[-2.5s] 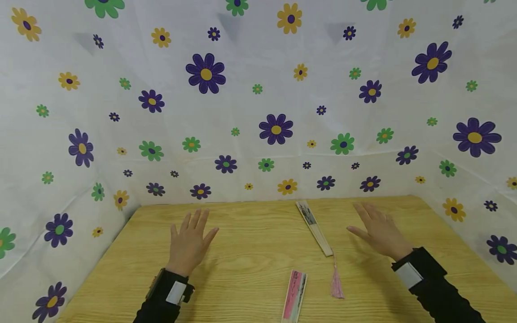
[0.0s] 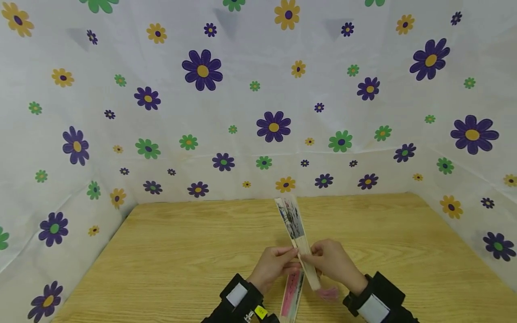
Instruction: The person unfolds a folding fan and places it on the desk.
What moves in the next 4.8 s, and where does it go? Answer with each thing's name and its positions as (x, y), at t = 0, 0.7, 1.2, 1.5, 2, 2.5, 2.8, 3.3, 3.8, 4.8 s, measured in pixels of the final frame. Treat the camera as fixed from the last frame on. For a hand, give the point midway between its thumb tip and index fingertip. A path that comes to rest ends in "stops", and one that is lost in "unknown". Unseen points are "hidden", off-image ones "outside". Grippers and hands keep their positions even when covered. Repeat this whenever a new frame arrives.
white floral folding fan with pink tassel: (299, 240) (298, 239) (298, 235) (298, 234) (298, 231) (301, 228) (303, 227) (305, 226) (308, 224) (313, 219)
right hand: (292, 256) (295, 252) (302, 248) (303, 245) (307, 241) (311, 240) (314, 241) (317, 242) (318, 243) (324, 242)

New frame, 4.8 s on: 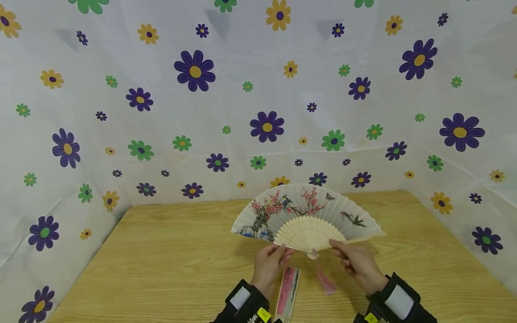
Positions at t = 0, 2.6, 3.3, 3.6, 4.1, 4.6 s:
white floral folding fan with pink tassel: (307, 218) (345, 228) stops
pink blossom folding fan: (286, 298) (279, 261) (298, 260) (298, 260) (295, 253) (289, 245)
left hand: (279, 239) (271, 282) (280, 280) (278, 278) (274, 272) (271, 268)

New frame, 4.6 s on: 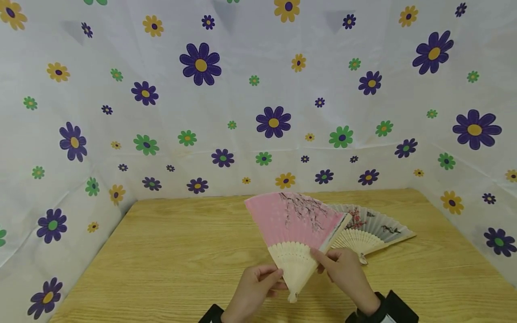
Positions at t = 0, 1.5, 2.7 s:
pink blossom folding fan: (294, 242) (283, 224) (252, 245)
left hand: (276, 265) (264, 251) (232, 261)
right hand: (303, 255) (311, 242) (276, 253)

